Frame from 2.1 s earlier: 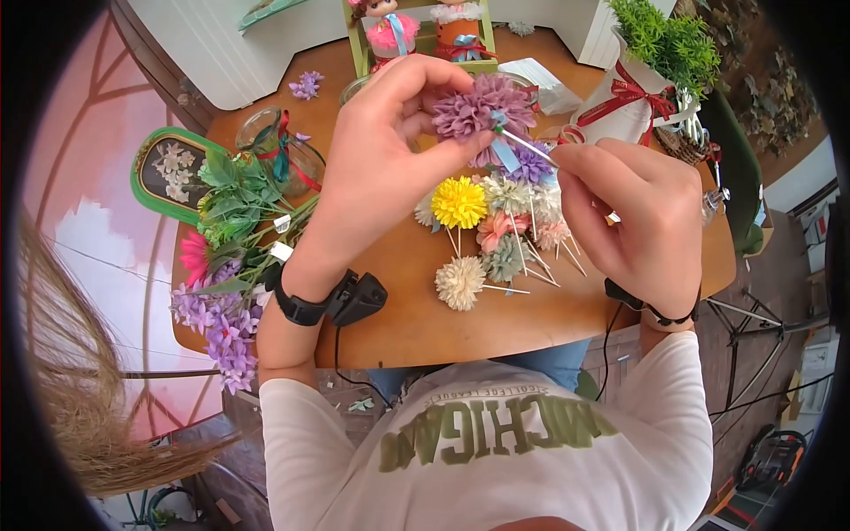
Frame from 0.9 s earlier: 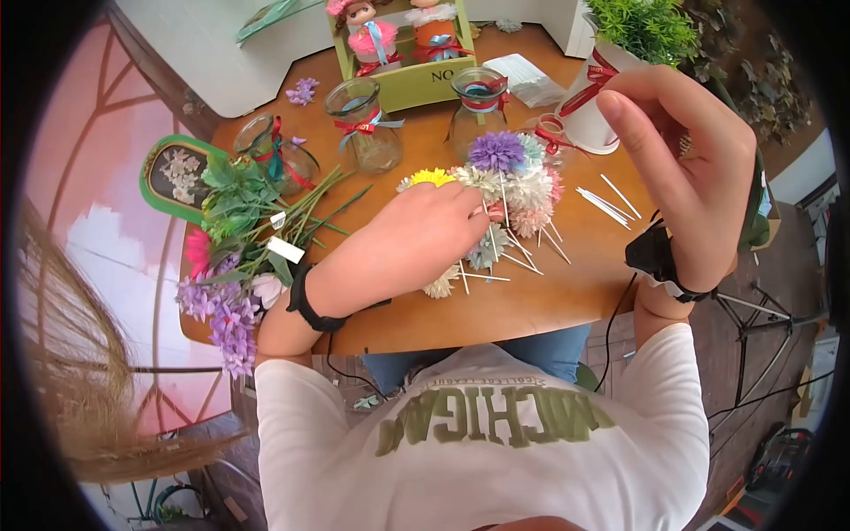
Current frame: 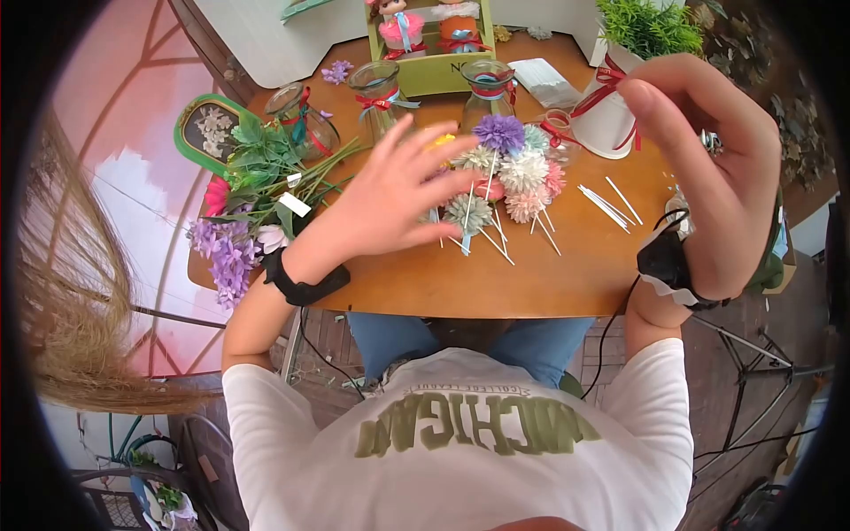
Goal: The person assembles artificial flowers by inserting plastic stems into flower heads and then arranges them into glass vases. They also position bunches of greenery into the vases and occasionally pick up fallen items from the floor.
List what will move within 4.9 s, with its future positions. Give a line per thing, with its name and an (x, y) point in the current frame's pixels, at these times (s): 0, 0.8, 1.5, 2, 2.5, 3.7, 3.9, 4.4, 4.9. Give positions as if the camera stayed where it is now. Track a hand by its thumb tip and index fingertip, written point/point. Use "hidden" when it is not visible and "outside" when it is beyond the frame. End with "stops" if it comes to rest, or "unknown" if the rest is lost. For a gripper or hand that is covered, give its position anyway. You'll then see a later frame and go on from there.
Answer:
violet pompom flower: (499, 134) (499, 134) (489, 155) (493, 149) (530, 53) (527, 94) stops
cream pompom flower: (475, 159) (475, 159) (475, 159) (475, 159) (475, 159) (475, 159) (475, 159) (517, 59) (577, 60)
left hand: (450, 218)/(475, 174) (465, 157)/(479, 120) (444, 184)/(470, 139) (448, 160)/(475, 123) (442, 162)/(465, 125) (418, 157)/(447, 130) (420, 162)/(447, 140) (418, 160)/(444, 134) (428, 162)/(446, 129)
right hand: (631, 87)/(637, 91) (508, 136)/(510, 105) (512, 164)/(499, 142) (510, 161)/(495, 127) (558, 60)/(548, 42) (553, 85)/(547, 75) (496, 164)/(478, 128) (557, 68)/(545, 52) (604, 53)/(605, 57)

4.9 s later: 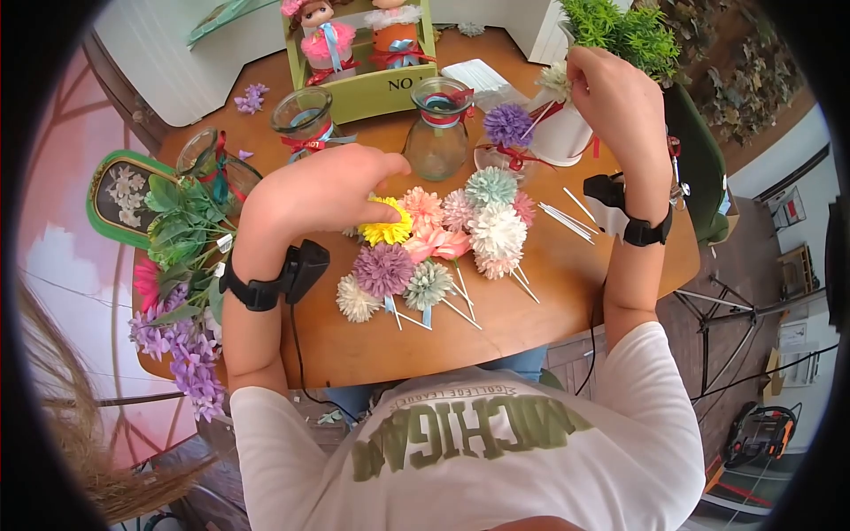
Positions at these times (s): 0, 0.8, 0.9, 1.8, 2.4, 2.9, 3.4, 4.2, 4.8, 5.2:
cream pompom flower: (555, 81) (541, 94) (537, 85) (578, 76) (554, 94) (521, 109) hidden hidden (534, 113) (534, 113)
yellow pompom flower: (385, 222) (385, 222) (385, 222) (385, 222) (385, 222) (385, 222) (382, 233) (449, 146) (571, 89) (531, 122)
left hand: (385, 217)/(399, 171) (390, 216)/(401, 170) (391, 217)/(402, 170) (388, 215)/(400, 169) (390, 218)/(401, 172) (396, 217)/(407, 174) (398, 213)/(411, 181) (442, 128)/(436, 107) (455, 178)/(458, 165) (449, 188)/(455, 172)
right hand: (583, 72)/(583, 76) (564, 78)/(559, 71) (563, 76)/(560, 68) (593, 74)/(603, 70) (576, 89)/(581, 87) (536, 127)/(536, 117) (531, 126)/(526, 111) (464, 165)/(442, 88) (579, 107)/(574, 79) (537, 134)/(531, 105)

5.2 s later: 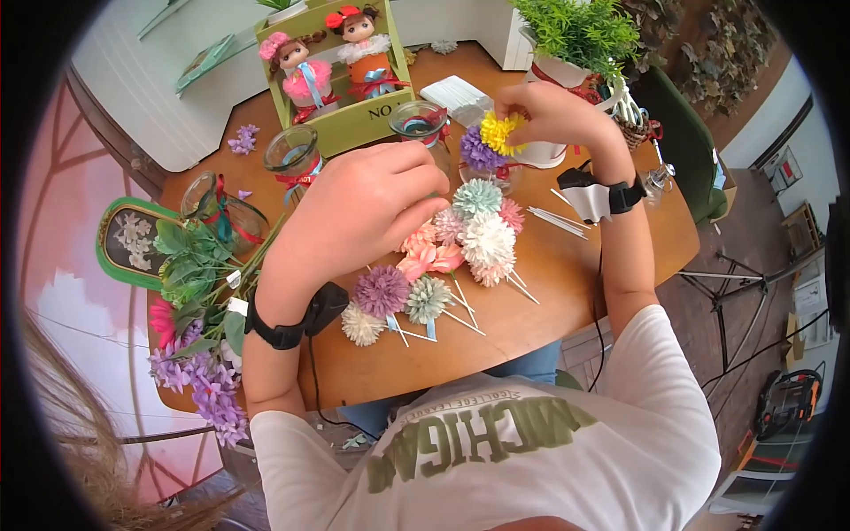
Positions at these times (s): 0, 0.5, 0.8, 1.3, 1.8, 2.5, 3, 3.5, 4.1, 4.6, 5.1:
yellow pompom flower: (501, 131) (494, 144) (494, 146) stops
peach pompom flower: (420, 236) (420, 236) (420, 236) (420, 236) (402, 211) (513, 79) (491, 119) (481, 132) (490, 134) (503, 124) (502, 123)
white pompom flower with blue ribbon: (350, 251) (350, 251) (350, 251) (350, 251) (350, 251) (350, 251) (350, 251) (350, 251) (350, 251) (351, 243) (350, 229)
left hand: (429, 205)/(432, 190) (427, 212)/(431, 195) (426, 214)/(428, 197) (362, 226)/(372, 187) (345, 247)/(356, 216) (367, 231)/(370, 200) (370, 229)/(369, 194) (373, 231)/(369, 193) (373, 236)/(369, 196) (357, 250)/(359, 199) (339, 227)/(345, 207)
right hand: (513, 141)/(503, 114) (485, 168)/(462, 127) (473, 160)/(472, 123) (439, 210)/(418, 189) (425, 209)/(402, 197) (530, 79)/(515, 66) (492, 131)/(482, 109) (500, 162)/(473, 117) (470, 120)/(475, 86) (521, 135)/(482, 109) (505, 145)/(482, 89)

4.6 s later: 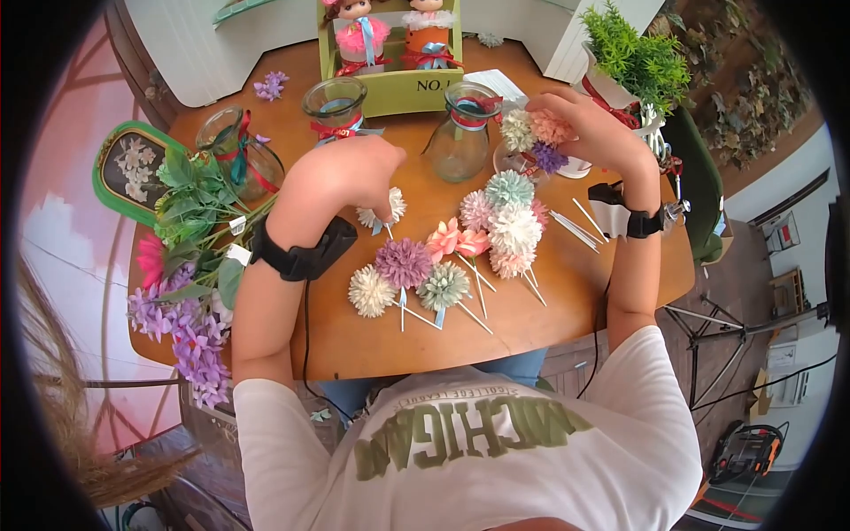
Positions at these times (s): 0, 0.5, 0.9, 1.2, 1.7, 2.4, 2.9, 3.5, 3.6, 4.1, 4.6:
white pompom flower with blue ribbon: (382, 207) (388, 190) (475, 67) (526, 139) (533, 128) (529, 136) (518, 134) (493, 112) stops
left hand: (382, 217)/(392, 166) (371, 189)/(379, 170) (449, 110)/(449, 88) (504, 158)/(509, 153) (520, 147)/(528, 142) (516, 155)/(524, 146) (501, 182)/(521, 146) (517, 201)/(515, 173) (509, 200)/(507, 168) (514, 207)/(516, 176) (504, 206)/(491, 175)
right hand: (563, 141)/(532, 107) (550, 146)/(540, 89) (552, 148)/(544, 102) (555, 148)/(548, 112) (560, 153)/(553, 118) (562, 149)/(543, 113) (552, 157)/(540, 110) (525, 133)/(515, 108) (521, 132)/(514, 109) (550, 86)/(535, 91) (537, 90)/(524, 104)

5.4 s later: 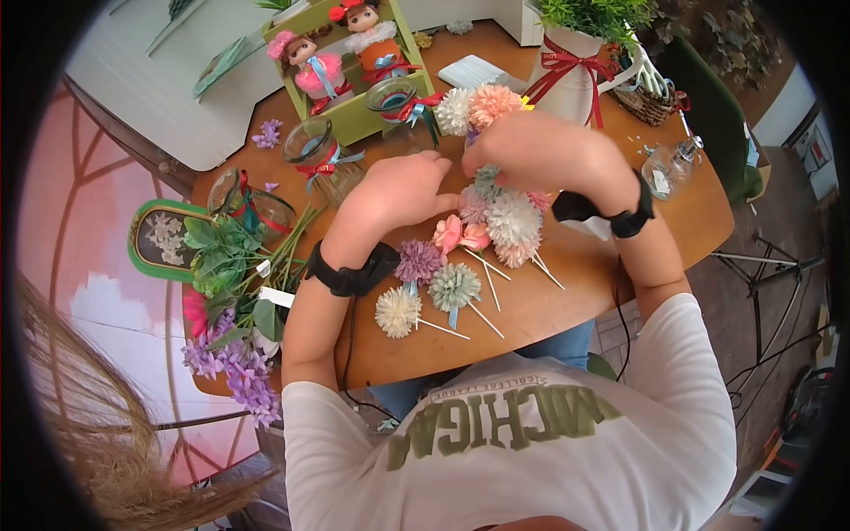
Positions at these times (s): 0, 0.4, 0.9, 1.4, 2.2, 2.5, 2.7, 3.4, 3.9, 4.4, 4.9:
mint blue pompom flower: (487, 179) (529, 124) (603, 25) (540, 61) (526, 103) (515, 101) stops
large white pompom flower: (513, 219) (513, 219) (513, 219) (513, 219) (513, 219) (513, 219) (513, 219) (563, 123) (608, 23) (516, 197) (512, 200)
left hand: (458, 202)/(439, 174) (469, 143)/(477, 111) (484, 170)/(508, 130) (471, 170)/(470, 127) (484, 195)/(495, 162) (480, 200)/(498, 160) (474, 216)/(490, 170) (469, 210)/(483, 178) (483, 147)/(487, 112) (448, 133)/(454, 119) (457, 123)/(476, 89)
right hand: (505, 177)/(478, 171) (505, 169)/(491, 167) (618, 45)/(612, 11) (549, 61)/(534, 38) (499, 96)/(494, 52) (484, 95)/(493, 72) (491, 79)/(491, 74) (502, 230)/(495, 210) (605, 45)/outside (530, 195)/(517, 180) (444, 229)/(449, 216)

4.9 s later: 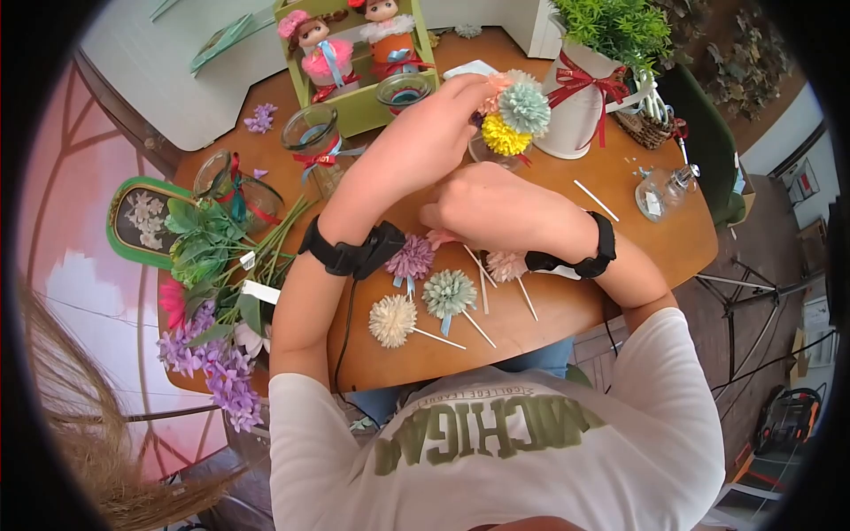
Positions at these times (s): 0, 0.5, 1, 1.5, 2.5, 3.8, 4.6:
small pink rose: (440, 235) (554, 7) (527, 24) (506, 58) (504, 94) stops
pale pink pompom flower: (477, 208) (477, 208) (477, 208) (477, 208) (477, 208) (445, 92) (425, 110)
glass vase with red and blue ribbon: (404, 97) (404, 97) (404, 97) (404, 97) (410, 132) (442, 167) (439, 163)
left hand: (472, 127)/(496, 96) (496, 163)/(524, 124) (499, 168)/(519, 127) (498, 176)/(517, 141) (414, 117)/(397, 66) (451, 136)/(431, 49) (403, 114)/(416, 86)
right hand: (447, 235)/(452, 221) (578, 33)/(582, 22) (553, 37)/(552, 31) (533, 60)/(532, 56) (500, 223)/(479, 184) (471, 100)/(453, 77) (463, 235)/(466, 221)

